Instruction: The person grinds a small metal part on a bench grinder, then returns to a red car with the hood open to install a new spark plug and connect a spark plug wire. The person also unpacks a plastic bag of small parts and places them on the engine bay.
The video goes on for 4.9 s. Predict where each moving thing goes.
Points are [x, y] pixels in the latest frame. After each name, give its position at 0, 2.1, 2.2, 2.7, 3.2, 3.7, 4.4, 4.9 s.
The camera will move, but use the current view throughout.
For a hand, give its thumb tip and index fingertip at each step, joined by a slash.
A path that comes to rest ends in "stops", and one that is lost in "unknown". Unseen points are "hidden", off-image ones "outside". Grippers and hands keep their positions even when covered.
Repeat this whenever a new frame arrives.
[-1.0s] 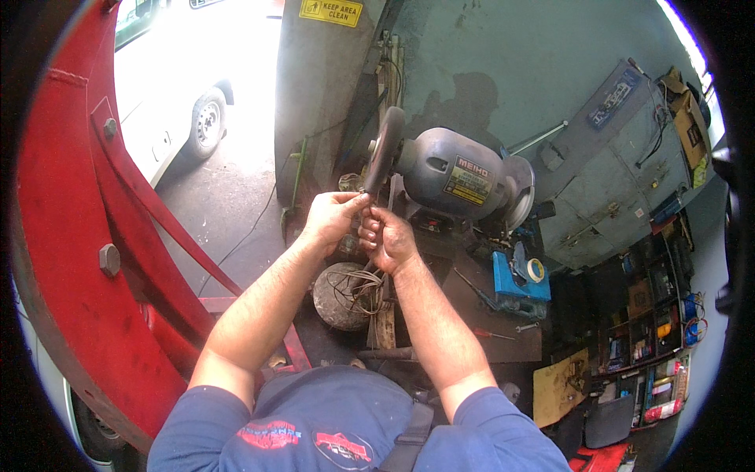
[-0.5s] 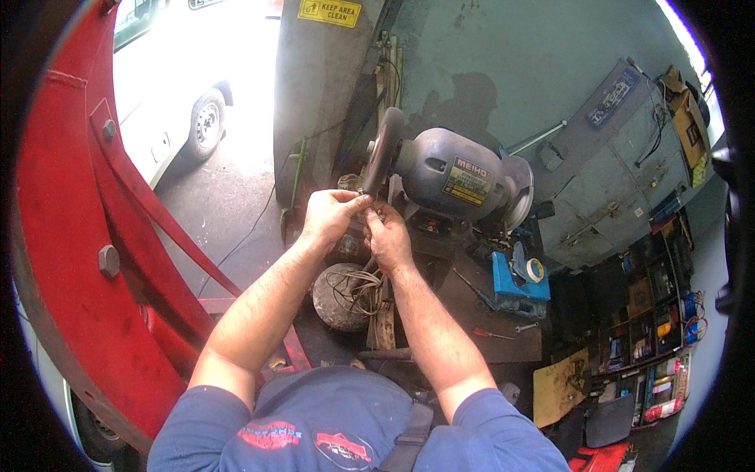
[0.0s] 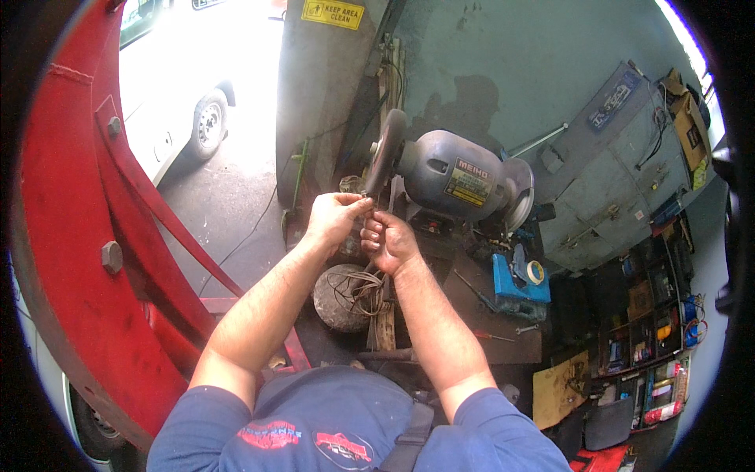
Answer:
left hand: [367, 201]/[364, 202] [355, 213]/[361, 213] [356, 203]/[360, 204] [362, 194]/[363, 196] [368, 199]/[370, 204] [367, 197]/[363, 201] [370, 213]/[366, 209] [372, 206]/[368, 204]
right hand: [375, 208]/[372, 213] [358, 222]/[358, 227] [363, 209]/[361, 215] [368, 208]/[364, 208] [375, 206]/[368, 212] [370, 205]/[361, 208] [378, 218]/[371, 219] [373, 213]/[369, 212]

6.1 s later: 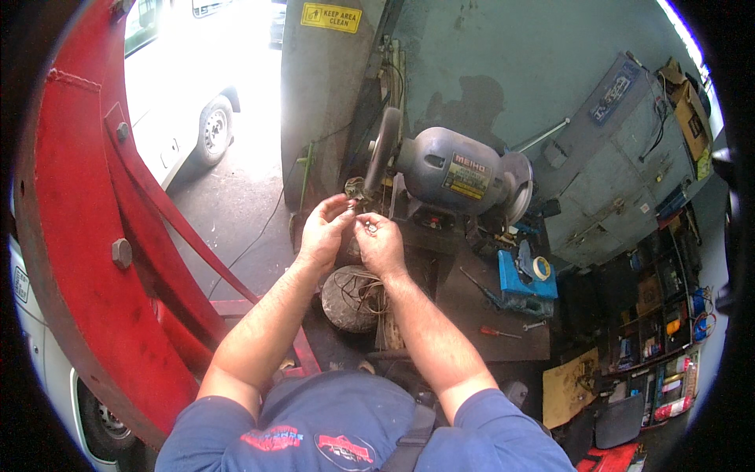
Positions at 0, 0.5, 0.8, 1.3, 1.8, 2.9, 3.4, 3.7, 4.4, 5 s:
silver flange bolt: [353, 208] [364, 193] [367, 195] [366, 194] [366, 195] [385, 215] [383, 313] [305, 471] outside hidden
handful of metal bolts: [370, 228] [384, 211] [384, 213] [384, 216] hidden [433, 251] [411, 278] [356, 365] outside hidden
left hand: [348, 211]/[352, 201] [360, 195]/[365, 193] [363, 193]/[365, 194] [364, 196]/[363, 196] [366, 196]/[368, 196] [385, 221]/[383, 211] [383, 324]/[378, 314] outside/[303, 468] outside unknown
right hand: [353, 221]/[352, 225] [367, 201]/[363, 204] [369, 197]/[364, 201] [367, 206]/[363, 209] [373, 204]/[369, 208] [425, 233]/[432, 221] [401, 267]/[398, 256] [350, 335]/[334, 355] outside unknown

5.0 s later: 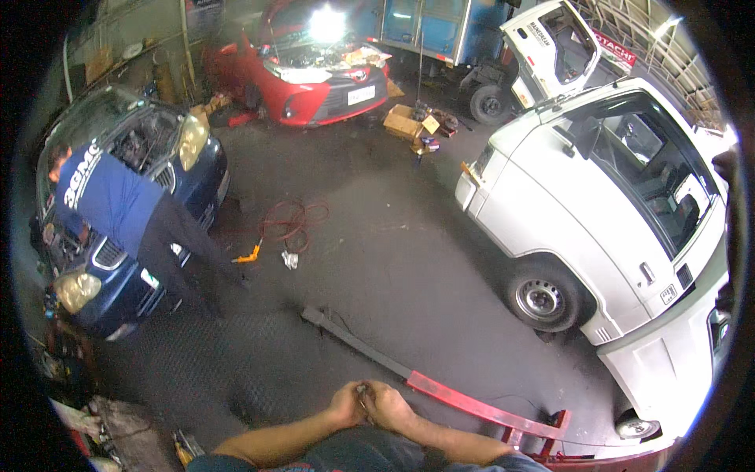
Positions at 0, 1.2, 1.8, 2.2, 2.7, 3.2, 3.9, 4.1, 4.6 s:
silver flange bolt: [361, 389] hidden hidden [373, 87] [347, 56] [333, 55] hidden hidden hidden
handful of metal bolts: [366, 407] hidden hidden [333, 88] hidden hidden hidden hidden hidden
left hand: [362, 384]/[373, 385] [352, 163]/[357, 163] [351, 114]/[354, 115] [332, 87]/[334, 87] [316, 66]/[317, 71] stops
right hand: [363, 398]/[367, 386] [381, 154]/[379, 158] [405, 144]/[406, 146] [374, 86]/[375, 87] [347, 56]/[348, 56] [334, 54]/[334, 53] stops

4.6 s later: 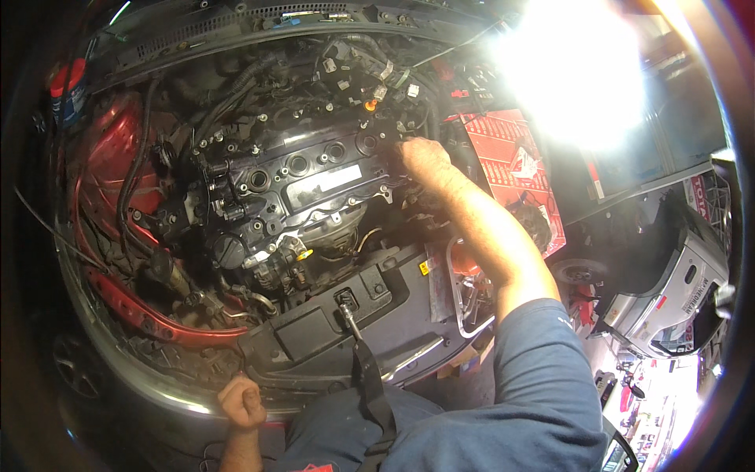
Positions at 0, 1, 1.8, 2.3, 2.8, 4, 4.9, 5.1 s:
handful of metal bolts: hidden [295, 384] [294, 385] [324, 393] [309, 370] [302, 367] stops
left hand: [249, 387]/[254, 394] [285, 361]/[294, 363] [298, 360]/[305, 360] [332, 366]/[343, 349] [302, 339]/[321, 340] [297, 340]/[310, 346] stops
right hand: [406, 157]/[402, 153] [402, 161]/[399, 153] [406, 156]/[400, 149] [346, 375]/[334, 358] [389, 227]/[389, 216] [388, 116]/[389, 110] stops

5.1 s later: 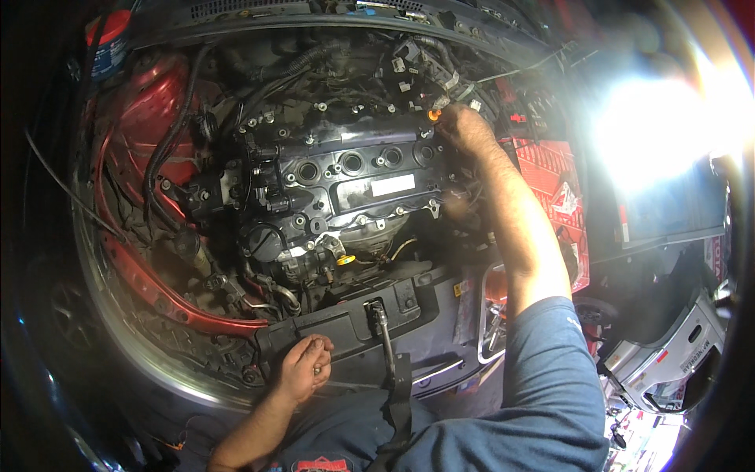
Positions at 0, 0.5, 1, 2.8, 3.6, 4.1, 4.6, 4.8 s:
handful of metal bolts: [317, 369] [317, 369] [316, 368] [331, 276] [339, 277] [321, 317] [304, 354] [295, 349]
right hand: [444, 127]/[445, 117] [442, 128]/[445, 119] [444, 128]/[445, 121] [346, 174]/[351, 170] [340, 175]/[331, 160] [341, 168]/[330, 156] [335, 168]/[331, 156] [331, 167]/[329, 153]

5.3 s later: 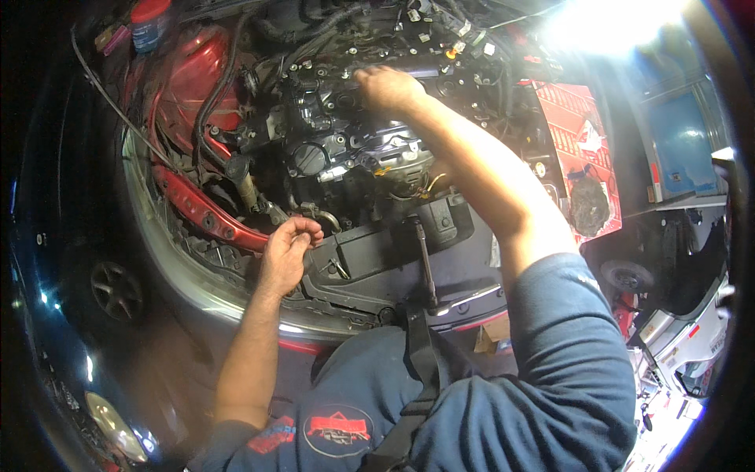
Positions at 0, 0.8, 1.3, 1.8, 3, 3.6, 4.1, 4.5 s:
ratchet wrench with extension bar: [428, 277] [481, 292] [518, 82] [511, 63] [527, 79] [528, 74] [536, 90] [541, 87]
left hand: [305, 232]/[314, 227] [453, 266]/[463, 255] [506, 86]/[507, 75] [499, 78]/[501, 67] [530, 94]/[524, 90] [524, 96]/[517, 86] [529, 98]/[520, 94] [525, 92]/[517, 96]
right hand: [368, 104]/[368, 82] [485, 278]/[467, 278] [514, 87]/[517, 74] [505, 75]/[507, 57] [528, 80]/[518, 66] [525, 83]/[530, 76] [535, 99]/[536, 96] [535, 89]/[534, 87]

